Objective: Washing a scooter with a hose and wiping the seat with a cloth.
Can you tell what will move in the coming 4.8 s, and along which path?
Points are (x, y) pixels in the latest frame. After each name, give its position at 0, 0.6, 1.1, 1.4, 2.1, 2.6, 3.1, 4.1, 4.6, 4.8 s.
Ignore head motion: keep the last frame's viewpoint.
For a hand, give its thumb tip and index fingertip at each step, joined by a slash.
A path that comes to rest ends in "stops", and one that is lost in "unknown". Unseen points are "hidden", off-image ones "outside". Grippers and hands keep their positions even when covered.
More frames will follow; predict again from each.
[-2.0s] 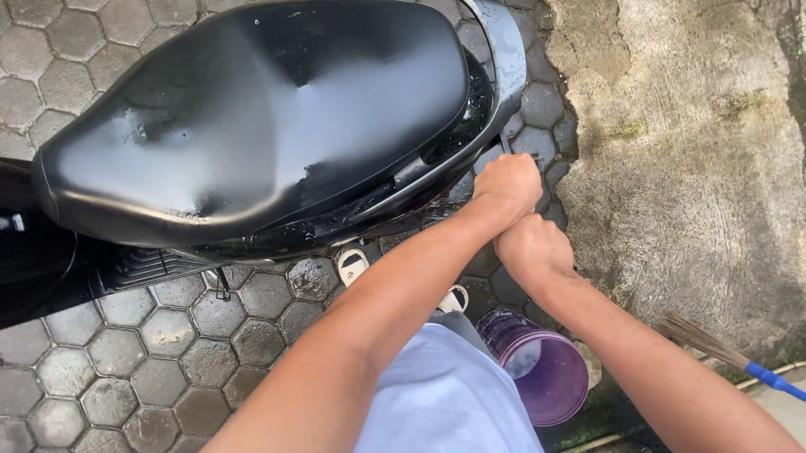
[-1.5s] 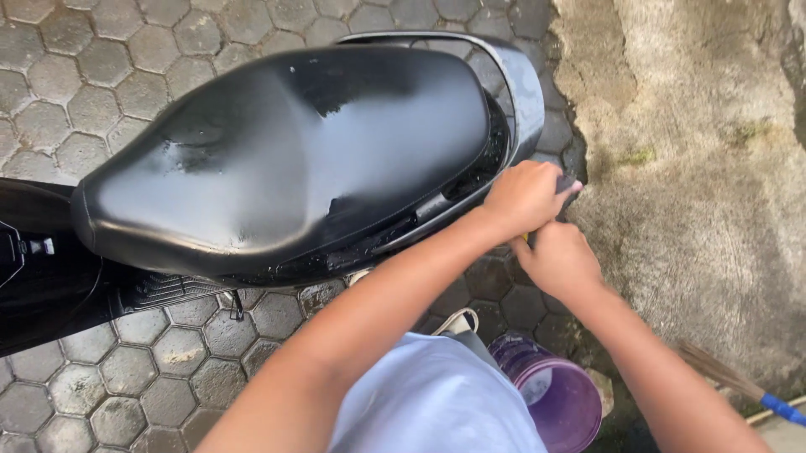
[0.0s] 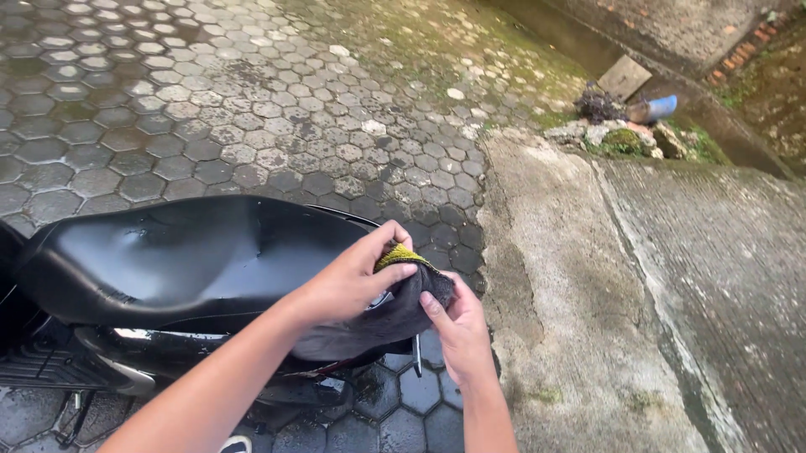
grey and yellow cloth: (384, 308) (392, 306) (279, 301) (266, 263) (267, 240) (173, 237) (182, 249) (364, 244) (333, 241) (279, 275)
left hand: (412, 271)/(406, 257) (309, 271)/(300, 241) (171, 243)/(151, 209) (255, 220)/(252, 182) (274, 214)/(268, 191) (169, 214)/(152, 197) (186, 271)/(169, 251) (350, 242)/(347, 244) (277, 267)/(261, 248) (254, 262)/(230, 249)
right hand: (422, 297)/(420, 272) (503, 252)/(515, 263) (393, 260)/(402, 242) (332, 213)/(364, 185) (280, 217)/(301, 199) (168, 214)/(181, 193) (187, 268)/(194, 242) (379, 211)/(398, 202) (316, 233)/(334, 209) (251, 284)/(240, 253)

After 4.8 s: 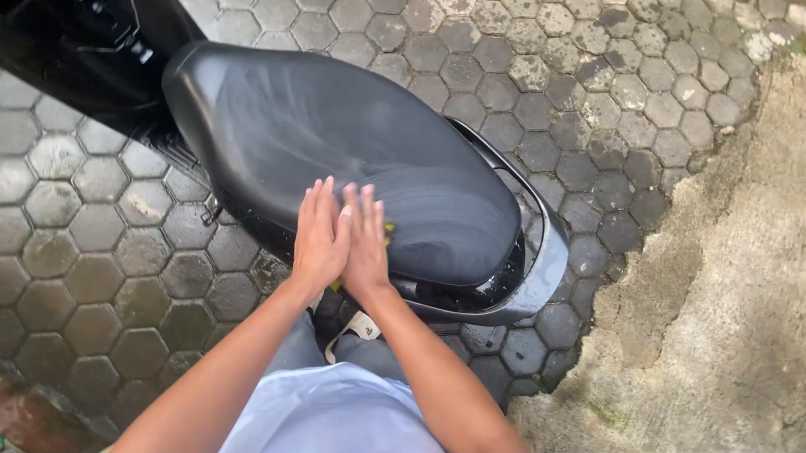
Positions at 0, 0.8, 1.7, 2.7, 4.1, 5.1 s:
grey and yellow cloth: (371, 239) (376, 255) (412, 180) (443, 145) (336, 69) (467, 216)
left hand: (349, 213)/(329, 180) (349, 228)/(333, 193) (305, 139)/(302, 112) (294, 93)/(292, 63) (286, 86)/(283, 45) (280, 163)/(291, 125)
right hand: (338, 234)/(336, 195) (376, 274)/(358, 235) (424, 200)/(433, 158) (442, 126)/(472, 123) (327, 86)/(335, 59) (473, 222)/(481, 196)

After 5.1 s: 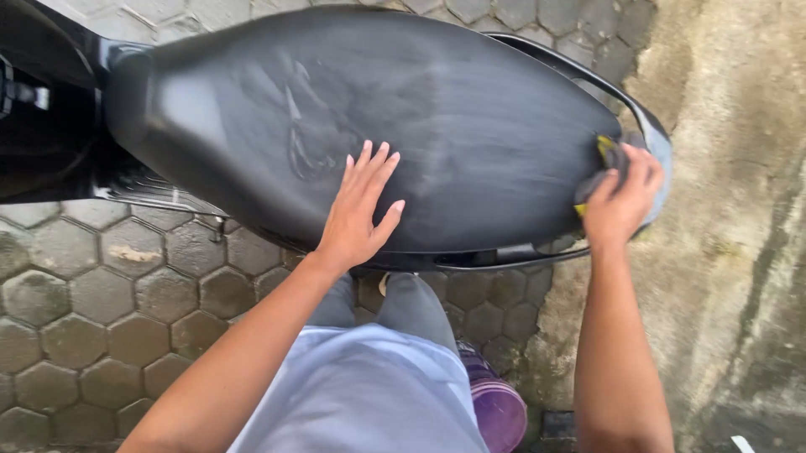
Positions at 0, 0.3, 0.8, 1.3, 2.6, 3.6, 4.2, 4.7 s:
grey and yellow cloth: (609, 170) (509, 173) (486, 204) (575, 244) (443, 226) (448, 164) (146, 121) (211, 43)
left hand: (400, 205)/(394, 157) (401, 211)/(394, 164) (384, 253)/(367, 208) (414, 277)/(402, 231) (241, 253)/(229, 216) (136, 223)/(104, 182) (105, 162)/(69, 132) (89, 51)/(68, 36)
right hand: (616, 174)/(625, 146) (498, 182)/(500, 162) (488, 229)/(483, 207) (538, 251)/(573, 236) (416, 232)/(442, 211) (437, 172)/(442, 148) (176, 150)/(143, 117) (187, 34)/(180, 15)

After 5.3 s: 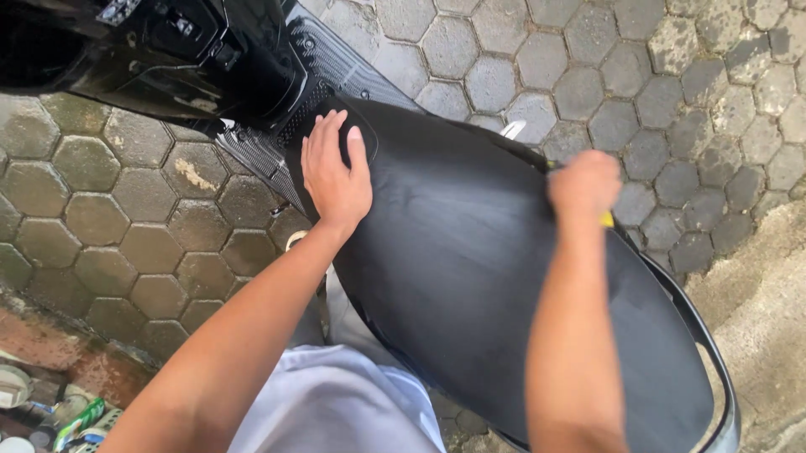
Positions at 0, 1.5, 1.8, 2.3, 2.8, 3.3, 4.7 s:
grey and yellow cloth: (582, 189) (564, 193) (485, 124) (329, 96) (326, 281) (400, 283) (323, 237)
left hand: (354, 135)/(342, 116) (361, 145)/(353, 117) (353, 143)/(338, 116) (248, 175)/(244, 157) (300, 293)/(310, 263) (278, 297)/(274, 251) (280, 294)/(282, 255)
right hand: (567, 167)/(581, 167) (575, 193)/(577, 173) (483, 133)/(490, 119) (309, 119)/(299, 115) (313, 334)/(304, 318) (339, 275)/(362, 260) (292, 267)/(290, 239)

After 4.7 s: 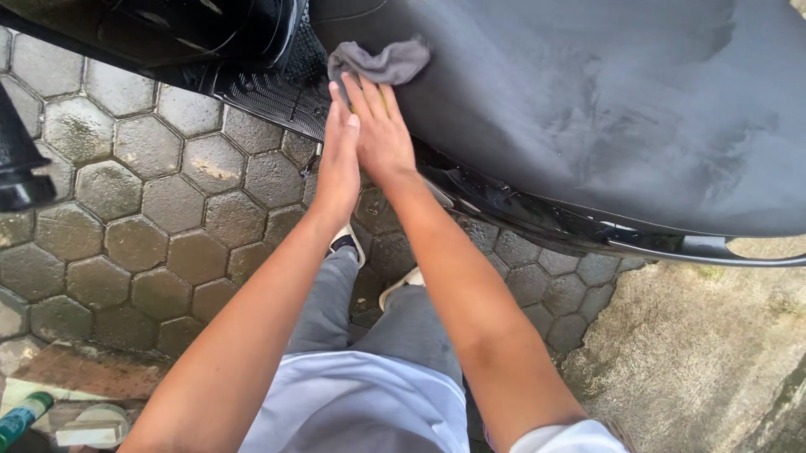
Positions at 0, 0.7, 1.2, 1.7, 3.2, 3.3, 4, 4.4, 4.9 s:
grey and yellow cloth: (378, 65) (729, 277) (706, 328) (607, 164) (331, 11) outside outside outside (419, 95)
left hand: (357, 118)/(342, 94) (643, 296)/(638, 240) (695, 329)/(690, 279) (593, 208)/(578, 152) (326, 15)/outside outside outside outside (435, 109)/(399, 76)
right hand: (354, 122)/(345, 77) (734, 304)/(787, 280) (734, 353)/(782, 304) (563, 181)/(612, 138) (425, 7)/outside (424, 6)/outside (427, 4)/outside (428, 9)/outside (525, 48)/(523, 4)

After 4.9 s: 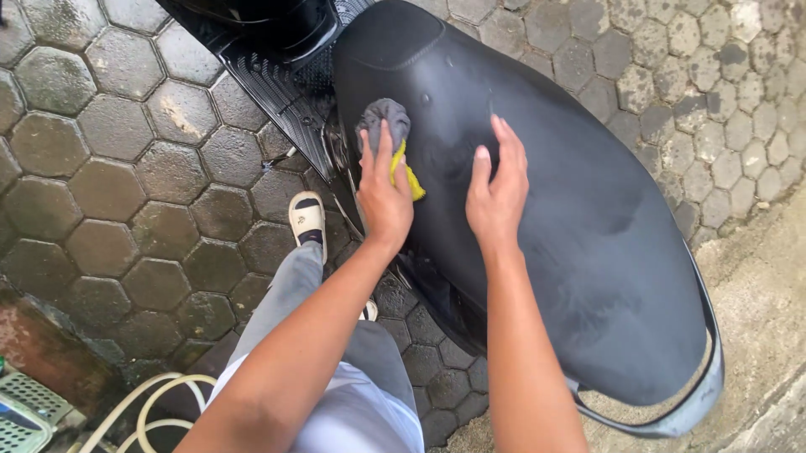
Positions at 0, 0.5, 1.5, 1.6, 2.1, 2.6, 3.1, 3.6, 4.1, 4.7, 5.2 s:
grey and yellow cloth: (390, 145) (540, 337) (463, 181) (511, 225) (494, 116) (481, 59) (612, 301) (529, 244) (496, 267) (566, 442) outside
left hand: (399, 162)/(381, 121) (532, 357)/(575, 338) (502, 212)/(529, 190) (533, 252)/(563, 227) (521, 137)/(536, 106) (469, 57)/(480, 3) (597, 307)/(635, 286) (516, 257)/(552, 226) (469, 289)/(502, 255) outside outside/(541, 432)
right hand: (483, 151)/(494, 118) (575, 411)/(601, 393) (546, 281)/(580, 260) (555, 269)/(588, 248) (545, 255)/(580, 236) (577, 255)/(637, 245) (628, 329)/(681, 330) (581, 321)/(633, 314) (537, 371)/(576, 356) outside outside

